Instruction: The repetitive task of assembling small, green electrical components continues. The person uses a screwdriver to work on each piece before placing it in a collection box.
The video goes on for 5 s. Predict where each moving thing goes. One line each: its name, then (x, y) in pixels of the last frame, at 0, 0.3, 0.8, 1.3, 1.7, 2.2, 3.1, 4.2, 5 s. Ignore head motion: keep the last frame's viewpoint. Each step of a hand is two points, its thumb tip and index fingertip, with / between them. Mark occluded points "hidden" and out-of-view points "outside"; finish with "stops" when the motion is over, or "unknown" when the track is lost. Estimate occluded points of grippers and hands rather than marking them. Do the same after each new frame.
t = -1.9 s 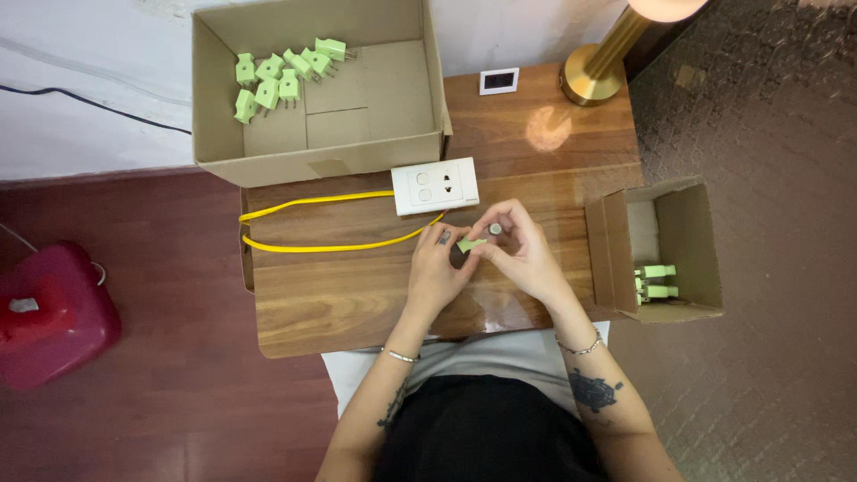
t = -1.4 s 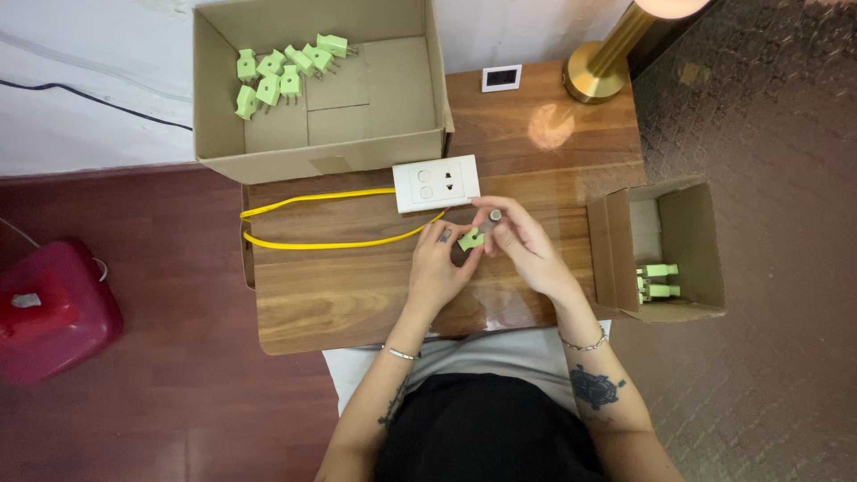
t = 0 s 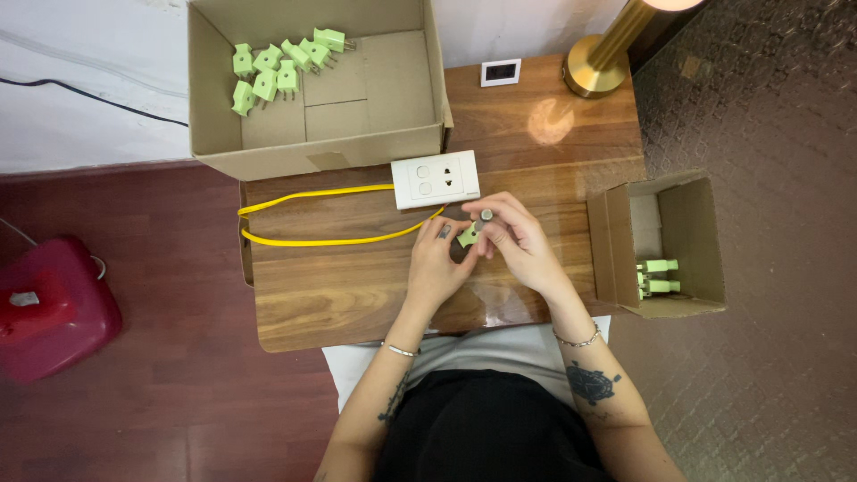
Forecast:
clear-handled tester screwdriver: (481, 222) (489, 228) (485, 223) (489, 231) (483, 226) (487, 226) (483, 225) (544, 208) (538, 185)
right hand: (486, 222)/(467, 208) (466, 239)/(480, 220) (487, 223)/(468, 207) (469, 241)/(483, 220) (471, 234)/(475, 221) (473, 238)/(479, 204) (474, 233)/(474, 211) (540, 210)/(551, 205) (543, 211)/(543, 201)

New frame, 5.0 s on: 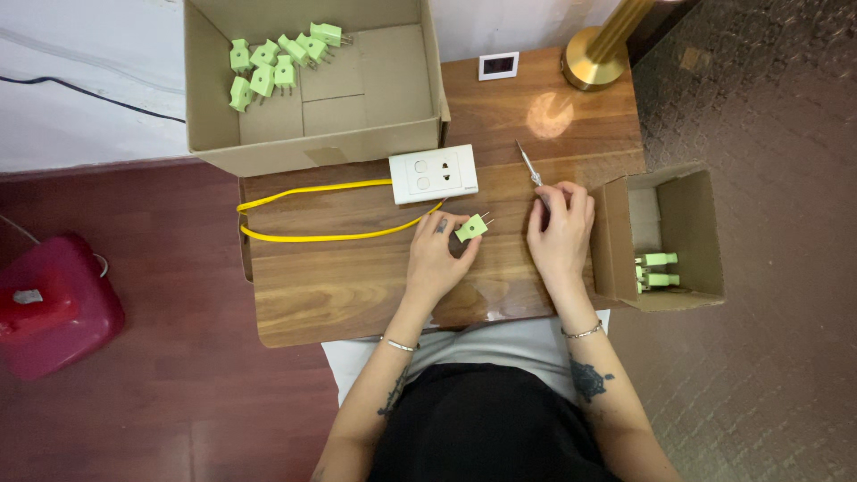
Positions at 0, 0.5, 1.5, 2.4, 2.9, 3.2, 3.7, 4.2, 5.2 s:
green plug cover half: (471, 228) (472, 227) (472, 242) (471, 243) (472, 244) (475, 241) (490, 210) (484, 219) (485, 217)
left hand: (478, 239)/(467, 223) (477, 242)/(469, 218) (468, 260)/(466, 239) stops
right hand: (540, 204)/(540, 195) (507, 225)/(497, 219) (508, 223)/(500, 217) (482, 258)/(481, 234) (484, 259)/(481, 234) (484, 255)/(483, 231) (499, 226)/(501, 202) (498, 228)/(487, 214) (498, 224)/(488, 214)

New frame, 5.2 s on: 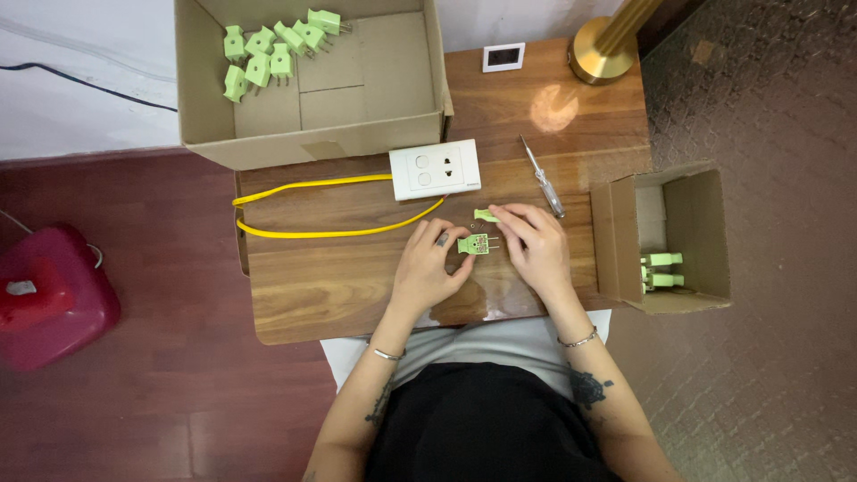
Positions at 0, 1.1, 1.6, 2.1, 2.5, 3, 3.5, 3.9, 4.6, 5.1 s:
metal plug prong: (490, 240) (489, 237) (488, 237) (493, 224) stops
metal plug prong: (490, 248) (487, 246) (488, 247) (489, 247) (490, 245) (490, 246) (490, 246) (488, 245) (487, 243) (494, 228)
right hand: (500, 223)/(491, 212) (494, 236)/(493, 235) (493, 236)/(492, 236) (501, 229)/(501, 228) (502, 225)/(501, 223) (504, 225)/(503, 223) (502, 230)/(500, 227) (490, 252)/(493, 246) (493, 248)/(495, 244) (500, 233)/(502, 232)

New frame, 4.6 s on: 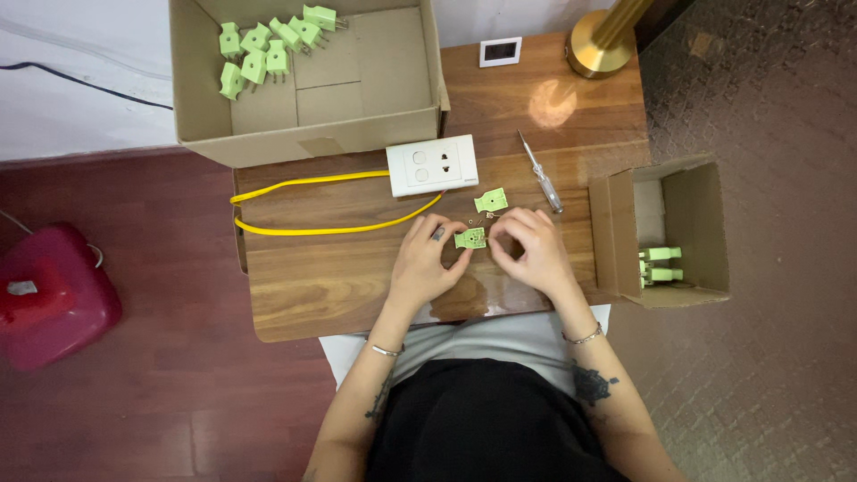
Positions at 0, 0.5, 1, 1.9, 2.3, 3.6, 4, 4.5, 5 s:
metal plug prong: (485, 238) (492, 224) (493, 223) hidden hidden hidden hidden hidden hidden
left hand: (468, 252)/(465, 232) (467, 252)/(464, 232) (467, 252)/(465, 233) (447, 235)/(452, 219) (436, 211)/(439, 199) (448, 244)/(448, 244) (442, 244)/(450, 250) (449, 244)/(448, 246) (451, 245)/(445, 244)

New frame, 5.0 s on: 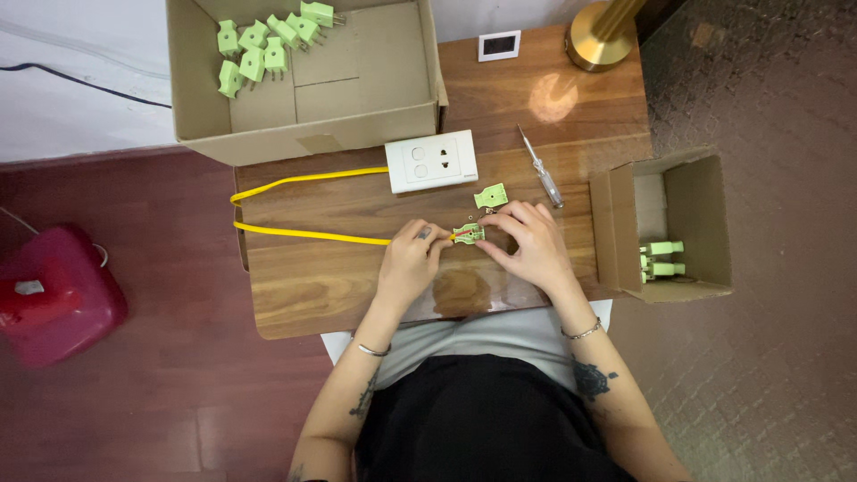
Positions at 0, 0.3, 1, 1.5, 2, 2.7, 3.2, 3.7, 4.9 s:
right hand: (481, 243)/(482, 225) (481, 243)/(481, 225) (480, 242)/(481, 224) (496, 230)/(494, 223) (502, 228)/(501, 223) (498, 231)/(498, 227) (496, 228)/(497, 224) (494, 235)/(493, 233) (497, 238)/(490, 236)

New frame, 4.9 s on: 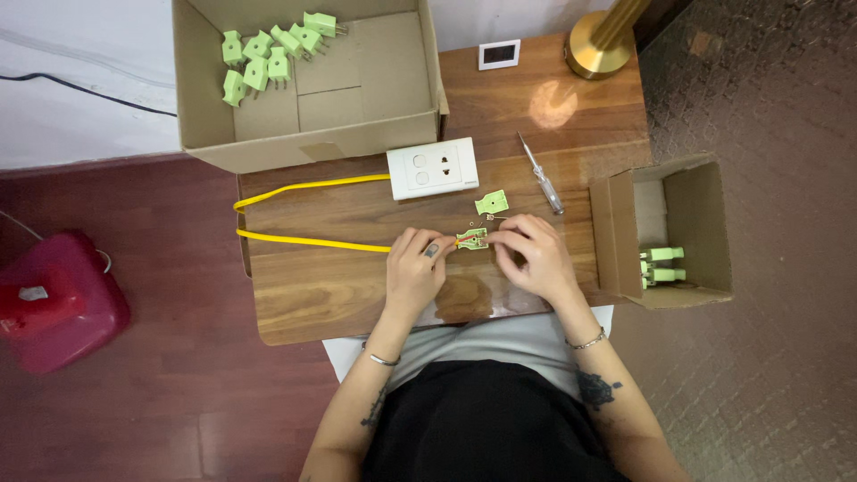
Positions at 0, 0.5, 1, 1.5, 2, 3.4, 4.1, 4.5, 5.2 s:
green plug cover half: (491, 202) (491, 202) (491, 202) (491, 202) (491, 202) (491, 202) (501, 207) (498, 221) (502, 213)
metal plug prong: (495, 217) (496, 216) (488, 233) stops
right hand: (497, 244)/(490, 242) (506, 222)/(506, 219) (498, 234)/(496, 231) (496, 232)/(497, 231) (489, 241)/(489, 237) (506, 218)/(499, 206) (504, 218)/(508, 205) stops

